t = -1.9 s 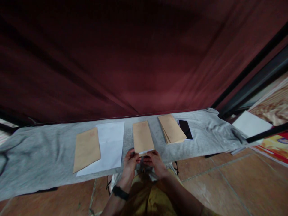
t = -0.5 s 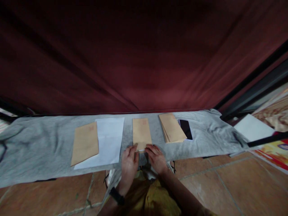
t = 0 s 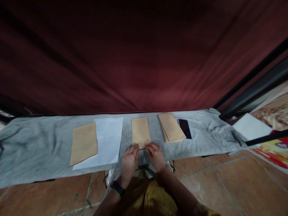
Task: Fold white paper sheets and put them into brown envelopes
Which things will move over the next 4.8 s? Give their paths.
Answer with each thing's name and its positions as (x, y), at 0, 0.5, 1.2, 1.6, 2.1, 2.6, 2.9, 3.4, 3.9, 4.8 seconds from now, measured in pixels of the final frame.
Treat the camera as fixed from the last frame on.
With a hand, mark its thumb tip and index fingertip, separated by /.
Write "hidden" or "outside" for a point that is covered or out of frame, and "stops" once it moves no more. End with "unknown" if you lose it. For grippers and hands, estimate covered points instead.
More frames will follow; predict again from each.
left hand: (138, 151)/(140, 149) (137, 151)/(139, 146) (139, 160)/(144, 149) (139, 160)/(139, 150) (141, 160)/(145, 150) (137, 161)/(141, 150) (137, 160)/(139, 151) (137, 147)/(130, 138) (145, 145)/(138, 136) (141, 150)/(139, 150)
right hand: (147, 150)/(144, 149) (148, 148)/(146, 148) (142, 157)/(141, 147) (148, 157)/(147, 147) (146, 155)/(144, 147) (142, 158)/(142, 148) (145, 157)/(145, 148) (144, 155)/(145, 146) (150, 146)/(147, 145) unknown

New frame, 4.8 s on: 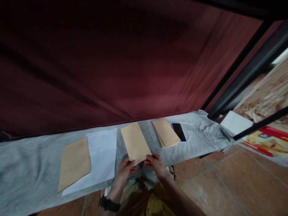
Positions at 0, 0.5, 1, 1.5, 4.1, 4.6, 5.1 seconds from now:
left hand: (138, 160)/(136, 160) (137, 161)/(132, 161) (131, 161)/(130, 158) (139, 173)/(140, 161) (140, 165)/(144, 167) (144, 172)/(146, 159) (138, 175)/(143, 160)

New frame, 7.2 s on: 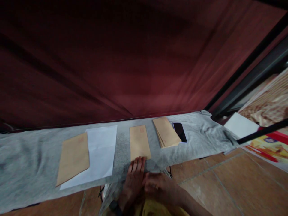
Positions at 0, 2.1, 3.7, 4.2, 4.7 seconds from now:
brown envelope: (140, 143) (152, 135) (165, 132) stops
left hand: (142, 171)/(145, 160) (157, 151)/(154, 150) unknown
right hand: (144, 182)/(142, 179) (169, 147)/(164, 147) (174, 130)/(171, 128) (169, 129)/(168, 130) (174, 132)/(172, 130)

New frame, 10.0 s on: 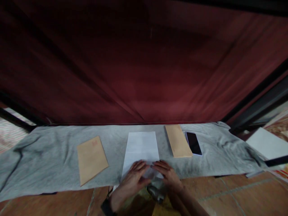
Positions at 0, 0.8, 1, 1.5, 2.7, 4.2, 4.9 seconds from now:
white paper sheet: (141, 154) (146, 150) (144, 149) (145, 148) stops
left hand: (146, 181)/(149, 167) (133, 162)/(133, 162) (132, 160)/(132, 162) (131, 155)/(131, 160) (130, 155)/(131, 157) (144, 150)/(144, 142) (142, 146)/(139, 139)
right hand: (159, 177)/(151, 169) (162, 149)/(160, 148) (161, 149)/(160, 148) (161, 148)/(160, 147) (143, 153)/(142, 146) (146, 145)/(146, 139) (152, 147)/(154, 139)

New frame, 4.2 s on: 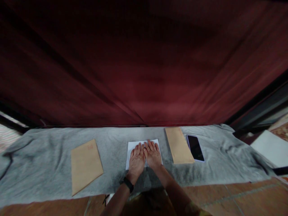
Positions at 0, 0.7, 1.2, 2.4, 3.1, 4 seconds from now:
left hand: (142, 154)/(143, 146) (141, 151)/(138, 143) (140, 152)/(135, 144) (141, 162)/(141, 151) (144, 161)/(141, 150) (137, 155)/(131, 147)
right hand: (145, 150)/(145, 143) (151, 151)/(153, 143) (151, 151)/(154, 143) (139, 150)/(141, 144) (151, 149)/(152, 142) (151, 150)/(153, 142)

